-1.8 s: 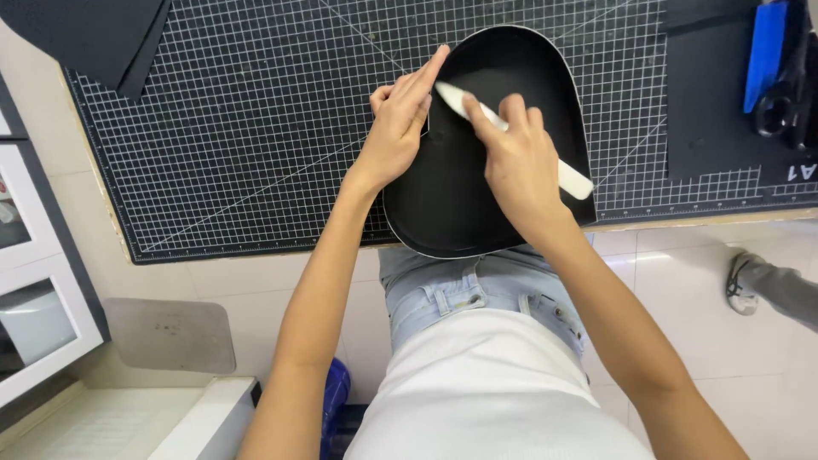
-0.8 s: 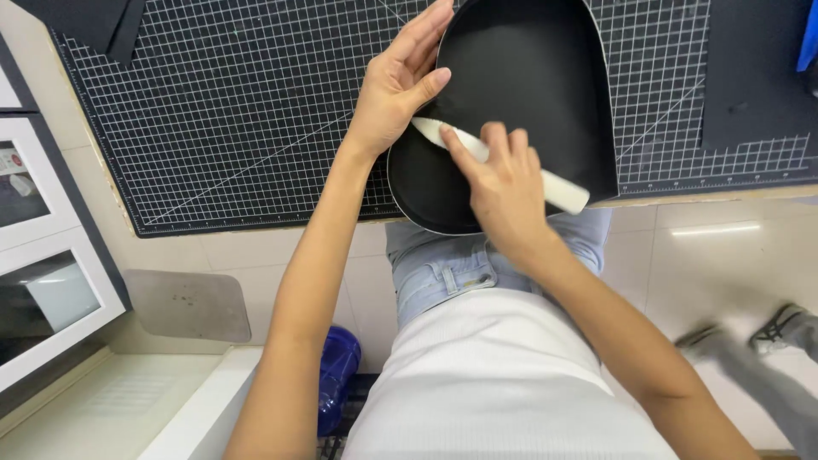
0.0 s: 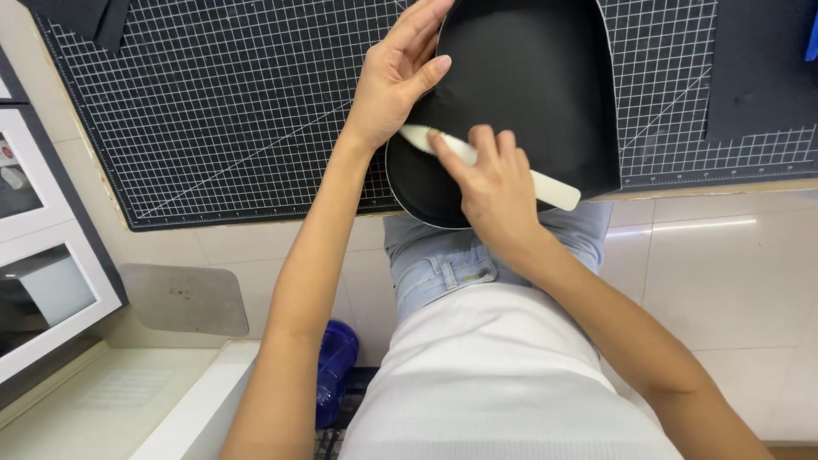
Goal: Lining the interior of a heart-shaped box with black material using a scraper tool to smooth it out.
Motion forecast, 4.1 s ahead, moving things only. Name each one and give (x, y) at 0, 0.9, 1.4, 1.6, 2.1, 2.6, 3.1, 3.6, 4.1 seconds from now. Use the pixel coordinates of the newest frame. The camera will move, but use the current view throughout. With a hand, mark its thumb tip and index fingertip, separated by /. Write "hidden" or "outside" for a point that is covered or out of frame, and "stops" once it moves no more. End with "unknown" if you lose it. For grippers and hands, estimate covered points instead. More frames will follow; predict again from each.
white bone folder scraper: (489, 166) (491, 159) (495, 146) (500, 150) (503, 118) (525, 130) (531, 124) (527, 115) (513, 120)
left hand: (451, 59)/(448, 1) (450, 57)/(446, 6) (447, 58)/(444, 12) (447, 57)/(445, 11) (447, 56)/(447, 16) (448, 54)/(450, 17) (445, 54)/(454, 23) (441, 49)/(441, 41) (440, 50)/(418, 67)
right hand: (472, 166)/(433, 131) (479, 166)/(424, 156) (472, 169)/(432, 177) (483, 169)/(436, 179) (478, 132)/(433, 116) (509, 134)/(461, 103) (510, 126)/(462, 103) (500, 122)/(451, 108) (489, 129)/(439, 110)

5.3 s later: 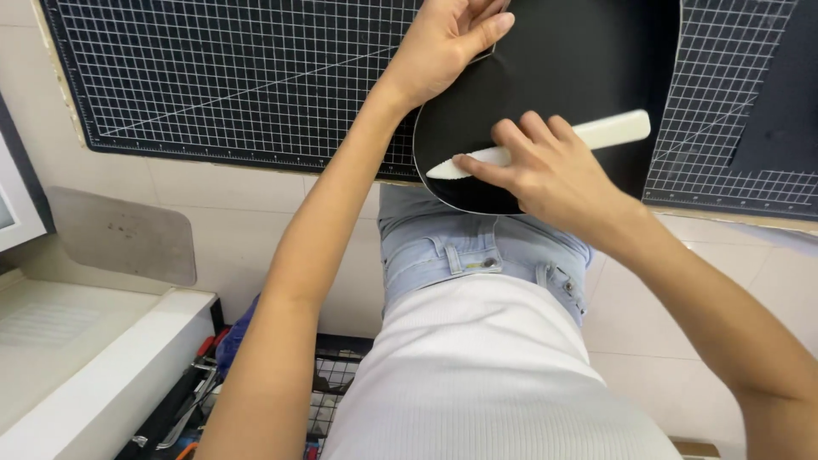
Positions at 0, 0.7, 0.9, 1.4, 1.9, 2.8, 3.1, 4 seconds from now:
white bone folder scraper: (538, 148) (540, 71) (546, 112) (563, 114) (567, 135) (605, 171) (614, 176) (601, 149)
left hand: (514, 22)/outside (443, 2)/(438, 15) outside/(427, 34) (448, 2)/(428, 36) (438, 9)/(417, 42) (423, 35)/(399, 50) (426, 35)/(403, 53) (432, 30)/(408, 48)
right hand: (516, 161)/(456, 150) (509, 79)/(460, 44) (523, 129)/(465, 108) (539, 133)/(471, 122) (549, 149)/(485, 142) (589, 190)/(522, 190) (593, 204)/(531, 203) (581, 176)/(516, 179)

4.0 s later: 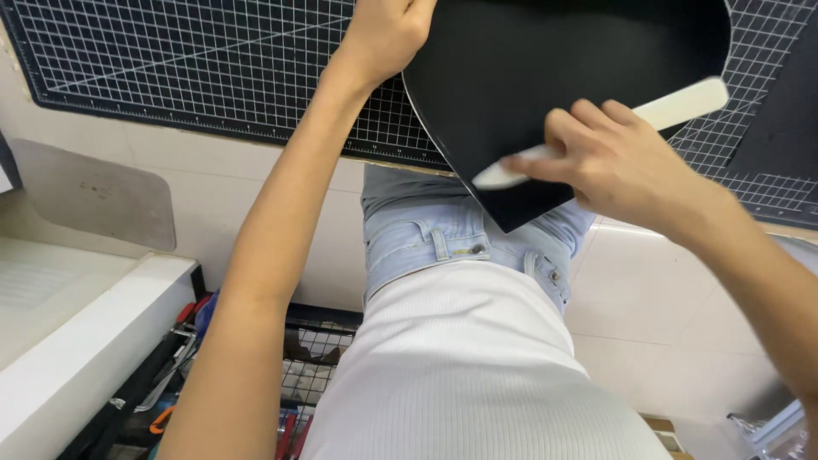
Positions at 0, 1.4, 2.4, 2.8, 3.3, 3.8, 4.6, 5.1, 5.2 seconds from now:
black heart-shaped box: (555, 69) (554, 77) (553, 75) (559, 69) (568, 3) outside outside stops
white bone folder scraper: (599, 137) (560, 90) (579, 118) (620, 148) (627, 56) outside outside outside outside
left hand: outside/(398, 7) outside/(403, 5) outside/(393, 8) outside (464, 113)/(412, 44) (447, 4)/outside (448, 3)/outside stops
right hand: (575, 165)/(507, 163) (527, 104)/(472, 79) (561, 148)/(488, 145) (604, 183)/(531, 194) (592, 74)/(532, 29) outside outside outside outside

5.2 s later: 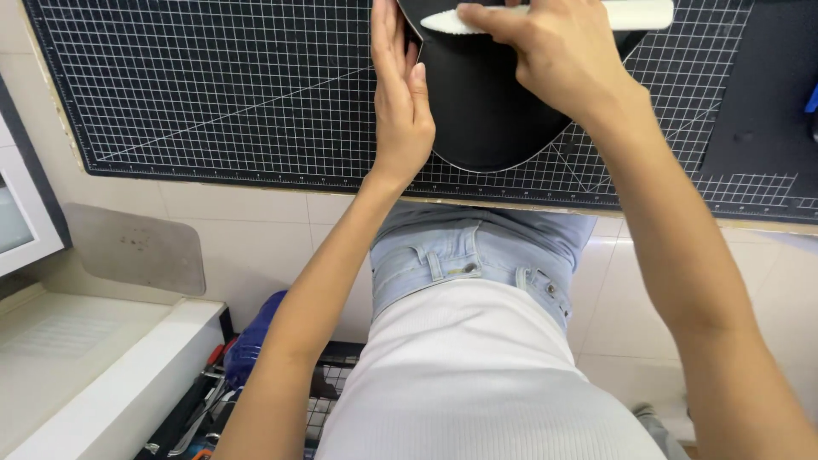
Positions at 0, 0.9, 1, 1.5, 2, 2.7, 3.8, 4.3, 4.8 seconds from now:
black heart-shaped box: (519, 41) (519, 39) (519, 39) (518, 31) (523, 5) (523, 4) (521, 6) (519, 7) (523, 16)
white bone folder scraper: (547, 18) (553, 35) (559, 34) (547, 14) (547, 0) outside outside outside (534, 66)
left hand: (417, 64)/(376, 7) (418, 62)/(379, 3) (419, 61)/(381, 2) (420, 61)/(384, 1) (422, 60)/outside (421, 60)/outside (416, 59)/outside (417, 61)/(383, 2) (422, 72)/(384, 9)
right hand: (514, 35)/(467, 11) (527, 54)/(471, 26) (528, 53)/(474, 31) (511, 29)/(461, 1) (513, 23)/outside outside outside outside (494, 65)/(463, 41)

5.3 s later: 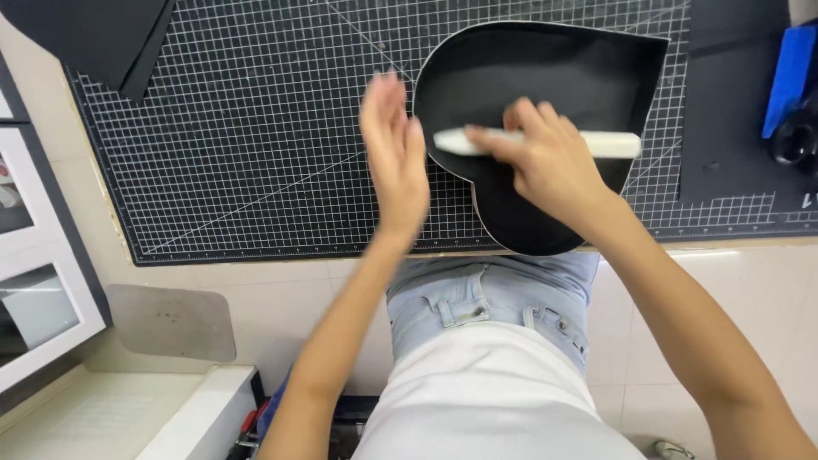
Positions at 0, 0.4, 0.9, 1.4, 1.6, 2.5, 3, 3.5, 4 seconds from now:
white bone folder scraper: (537, 143) (521, 149) (543, 102) (532, 149) (523, 131) (531, 137) (524, 121) (575, 106) (520, 118)
left hand: (414, 123)/(380, 81) (419, 96)/(369, 44) (413, 93)/(360, 44) (416, 92)/(364, 41) (418, 93)/(366, 42) (419, 94)/(367, 45) (422, 94)/(369, 44) (421, 96)/(375, 46) (425, 99)/(386, 46)
right hand: (514, 150)/(466, 132) (502, 152)/(461, 119) (531, 106)/(503, 49) (520, 169)/(460, 138) (507, 149)/(454, 120) (499, 148)/(458, 124) (509, 130)/(466, 85) (557, 110)/(541, 50) (507, 124)/(487, 63)

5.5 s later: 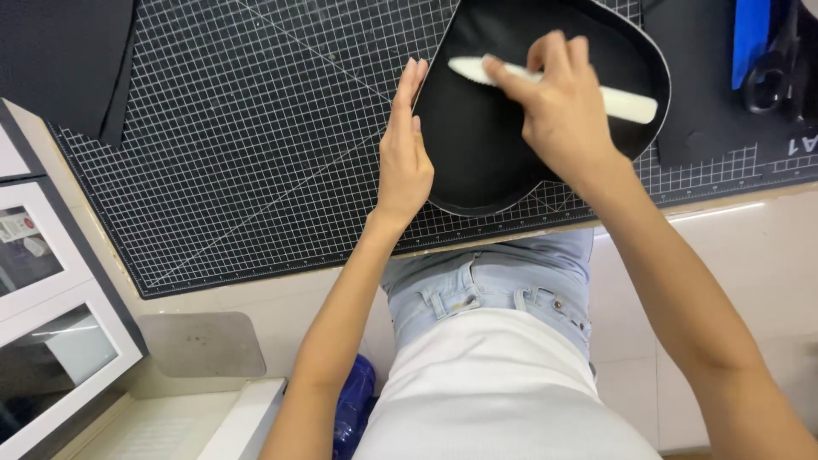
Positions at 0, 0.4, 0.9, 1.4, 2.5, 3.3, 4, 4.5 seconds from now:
black heart-shaped box: (527, 105) (530, 103) (528, 98) (527, 101) (481, 144) (479, 149) (483, 145) (491, 140)
white bone folder scraper: (553, 87) (561, 66) (565, 72) (570, 64) (502, 147) (512, 124) (521, 118) (495, 153)
left hand: (415, 124)/(412, 66) (414, 128)/(411, 64) (413, 124)/(407, 63) (416, 127)/(408, 65) (384, 176)/(382, 104) stops
right hand: (536, 86)/(488, 59) (534, 58)/(495, 34) (538, 61)/(503, 36) (552, 54)/(519, 13) (474, 144)/(458, 124) (475, 127)/(457, 109) (484, 105)/(475, 84) (457, 140)/(455, 120)

